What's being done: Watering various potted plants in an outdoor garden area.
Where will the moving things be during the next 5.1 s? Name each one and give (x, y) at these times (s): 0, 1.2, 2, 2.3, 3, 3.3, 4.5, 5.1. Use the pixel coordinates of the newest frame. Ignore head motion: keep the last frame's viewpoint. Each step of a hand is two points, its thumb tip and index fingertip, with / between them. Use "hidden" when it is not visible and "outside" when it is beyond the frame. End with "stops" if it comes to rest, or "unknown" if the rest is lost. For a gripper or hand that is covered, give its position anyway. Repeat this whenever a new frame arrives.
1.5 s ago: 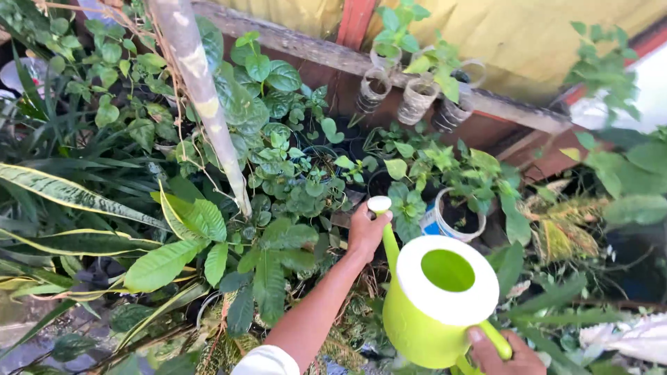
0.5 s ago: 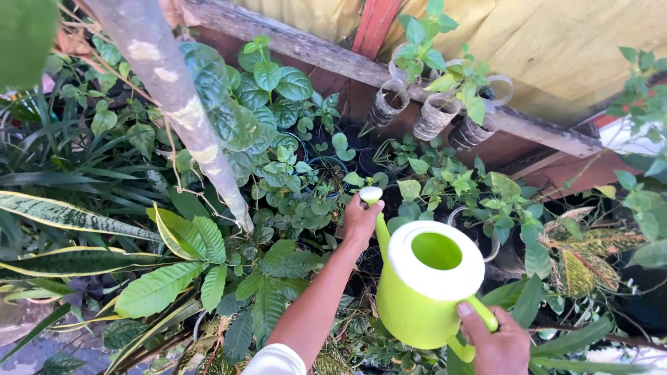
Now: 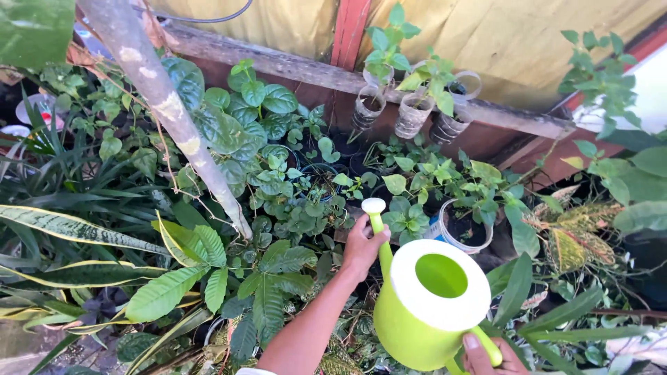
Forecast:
lime green watering can: (430, 303) (413, 239) (419, 259) (427, 286) (430, 282) (414, 246) (439, 305) (455, 315)
left hand: (388, 234)/(377, 215) (367, 195)/(356, 186) (373, 199)/(359, 183) (382, 219)/(370, 201) (383, 216)/(371, 201) (366, 195)/(356, 187) (396, 222)/(392, 216) (411, 228)/(404, 220)
right hand: (471, 339)/(472, 349) (435, 231)/(441, 243) (460, 279)/(460, 284) (469, 313)/(469, 317) (468, 296)/(470, 304) (439, 241)/(447, 256) (478, 326)/(479, 337) (496, 340)/(496, 347)

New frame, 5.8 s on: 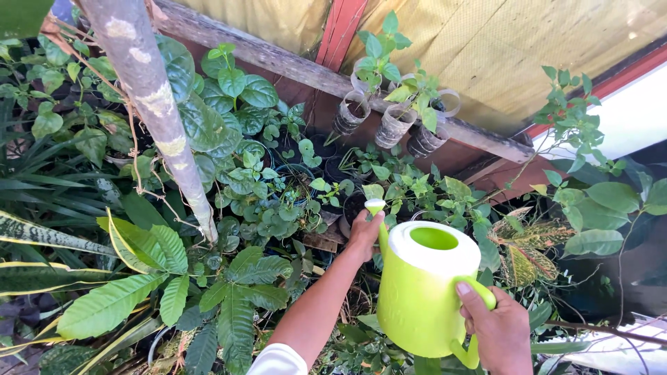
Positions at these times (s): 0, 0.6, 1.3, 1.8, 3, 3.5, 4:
lime green watering can: (426, 286) (425, 319) outside (459, 361) (462, 328) (461, 367) (450, 367)
left hand: (383, 214)/(374, 209) (394, 232)/(388, 223) (431, 286)/(422, 271) (430, 266)/(425, 254) (436, 239)/(428, 229) (446, 268)/(440, 252) (432, 269)/(423, 254)
right hand: (462, 288)/(463, 297) (462, 352)/(458, 360) unknown

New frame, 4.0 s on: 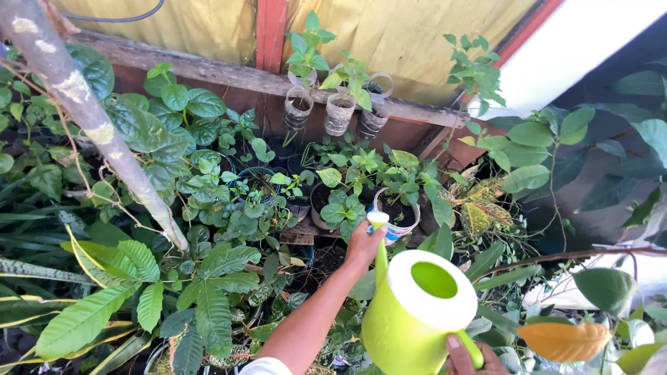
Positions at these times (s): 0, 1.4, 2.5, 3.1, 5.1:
lime green watering can: (418, 314) (411, 275) (428, 304) (410, 253) (429, 303)
left hand: (385, 229)/(377, 219) (379, 201)/(373, 196) (393, 222)/(385, 214) (376, 192)/(371, 191) (395, 222)/(389, 217)
right hand: (453, 342)/(457, 355) (445, 294)/(443, 298) (468, 324)/(465, 330) (437, 244)/(439, 256) (464, 319)/(463, 327)

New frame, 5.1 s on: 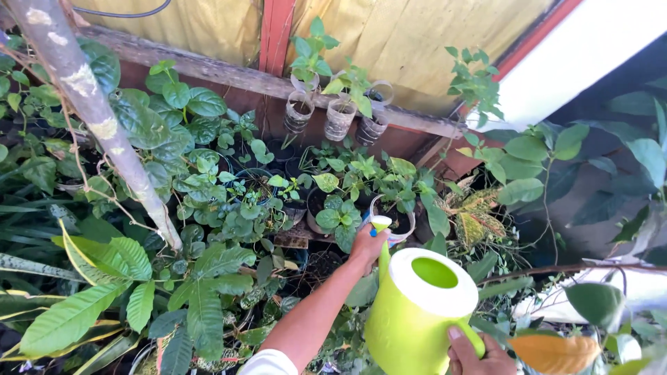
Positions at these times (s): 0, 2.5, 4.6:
lime green watering can: (420, 314) (374, 291) (359, 300)
left hand: (389, 232)/(384, 226) (331, 221)/(326, 214) (308, 230)/(303, 223)
right hand: (454, 330)/(453, 338) (403, 298)/(408, 306) (394, 309)/(400, 315)

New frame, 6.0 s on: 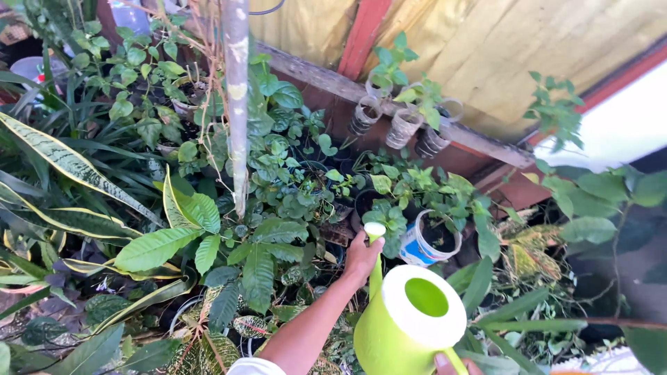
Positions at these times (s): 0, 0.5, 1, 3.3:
lime green watering can: (409, 325) (431, 362) (411, 297) (426, 325)
left hand: (382, 241)/(376, 232) (400, 272)/(393, 263) (372, 224)/(367, 220) (392, 244)/(387, 238)

